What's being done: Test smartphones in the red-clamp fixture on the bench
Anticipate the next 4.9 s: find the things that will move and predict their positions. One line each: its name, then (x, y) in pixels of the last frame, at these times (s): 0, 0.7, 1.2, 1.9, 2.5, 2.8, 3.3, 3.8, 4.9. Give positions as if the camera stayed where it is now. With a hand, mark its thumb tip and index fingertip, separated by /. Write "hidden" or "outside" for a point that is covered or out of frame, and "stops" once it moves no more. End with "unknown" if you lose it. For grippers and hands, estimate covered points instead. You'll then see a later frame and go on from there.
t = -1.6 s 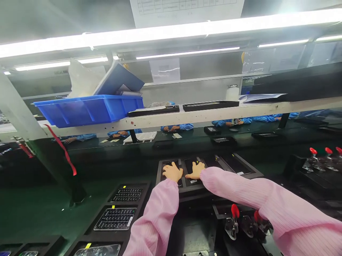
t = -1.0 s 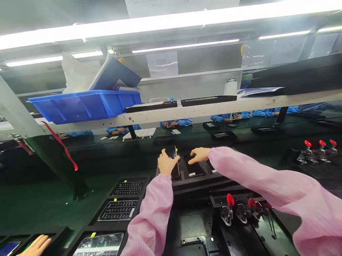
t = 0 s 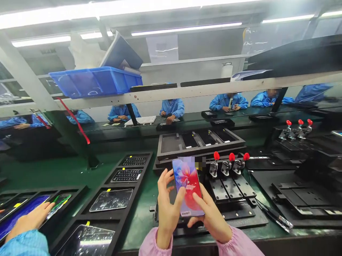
smartphone with yellow tab: (188, 186) (194, 194) (195, 198) (196, 198) (196, 200) (197, 201) (196, 205) (194, 204) (193, 204)
left hand: (182, 185)/(168, 169) (192, 220)/(186, 186) (193, 220)/(190, 188) (194, 214)/(191, 190) (194, 212)/(191, 192) (194, 207)/(192, 193) (192, 203)/(188, 191) (191, 205)/(186, 191) (190, 216)/(188, 193)
right hand: (193, 195)/(191, 181) (203, 211)/(200, 184) (206, 208)/(199, 186) (207, 208)/(199, 187) (202, 201)/(199, 189) (203, 206)/(200, 191) (202, 220)/(200, 190) (206, 217)/(199, 188) (205, 215)/(195, 187)

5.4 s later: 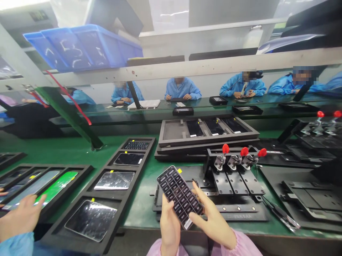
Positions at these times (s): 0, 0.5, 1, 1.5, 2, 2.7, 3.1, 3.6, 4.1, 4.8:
smartphone with yellow tab: (180, 196) (179, 197) (179, 195) (178, 194) (177, 194) (178, 194) (177, 194) (195, 193) (200, 192) (202, 193)
black sliding phone carrier plate: (160, 200) (160, 200) (160, 200) (160, 200) (160, 200) (160, 200) (160, 200) (194, 206) (206, 206) (204, 208)
red-handled toggle clamp lever: (226, 149) (226, 149) (226, 149) (226, 149) (226, 149) (226, 149) (226, 149) (226, 149) (226, 149) (228, 158)
left hand: (172, 199)/(169, 183) (169, 214)/(174, 204) (151, 214)/(150, 208) (151, 210)/(150, 203) (154, 207)/(150, 199) (153, 201)/(149, 193) (153, 200)/(149, 192) (175, 196)/(169, 186) (184, 190)/(179, 181) (182, 201)/(181, 189)
right hand: (192, 215)/(194, 184) (194, 213)/(193, 176) (197, 208)/(190, 175) (194, 204)/(193, 177) (193, 203)/(196, 180) (195, 205)/(198, 185) (196, 210)/(196, 192) (219, 203)/(215, 199) (244, 196)/(243, 193) (225, 156)/(222, 157)

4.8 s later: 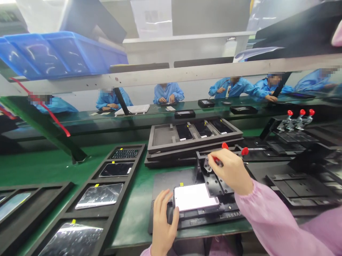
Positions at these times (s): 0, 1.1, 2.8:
red-handled toggle clamp lever: (215, 160) (210, 172) (210, 172)
left hand: (174, 209)/(173, 195) (176, 217)/(177, 200) unknown
right hand: (212, 158)/(209, 159) (223, 198)/(218, 184) unknown

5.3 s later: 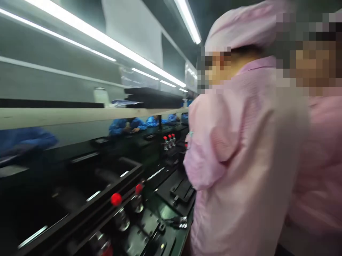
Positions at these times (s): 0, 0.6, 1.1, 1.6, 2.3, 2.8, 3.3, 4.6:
red-handled toggle clamp lever: (107, 252) (107, 252) (107, 252) outside outside outside outside outside

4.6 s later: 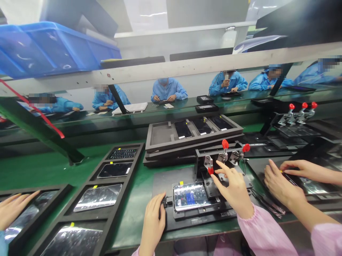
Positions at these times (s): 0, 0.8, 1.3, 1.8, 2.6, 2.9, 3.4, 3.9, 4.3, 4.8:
smartphone with yellow tab: (192, 196) (192, 196) (192, 196) (192, 196) (200, 195) (203, 194) (211, 194) (205, 194) (202, 194) (201, 195)
black sliding phone carrier plate: (194, 211) (194, 211) (194, 211) (194, 211) (207, 209) (211, 208) (219, 207) (214, 209) (212, 211) (211, 211)
red-handled toggle clamp lever: (211, 171) (210, 170) (211, 170) (211, 169) (213, 148) stops
red-handled toggle clamp lever: (225, 144) (225, 144) (225, 144) (225, 144) (226, 143) (225, 143) (225, 143) (225, 143) (224, 143) (233, 169)
left hand: (162, 206)/(165, 195) (162, 206)/(167, 199) (163, 206)/(167, 199) (168, 205)/(169, 196) (180, 201)/(183, 194) (183, 201)/(183, 191) (189, 199)/(191, 191) (184, 198)/(186, 190) (179, 201)/(178, 189) (175, 203)/(174, 192)
right hand: (215, 175)/(217, 162) (214, 174)/(213, 161) (213, 175)/(211, 161) (210, 171)/(209, 157) (229, 147)/(231, 136) (227, 146)/(226, 139) (227, 146)/(225, 140) (231, 147)/(226, 141) (231, 146)/(225, 140) (240, 175)/(236, 170)

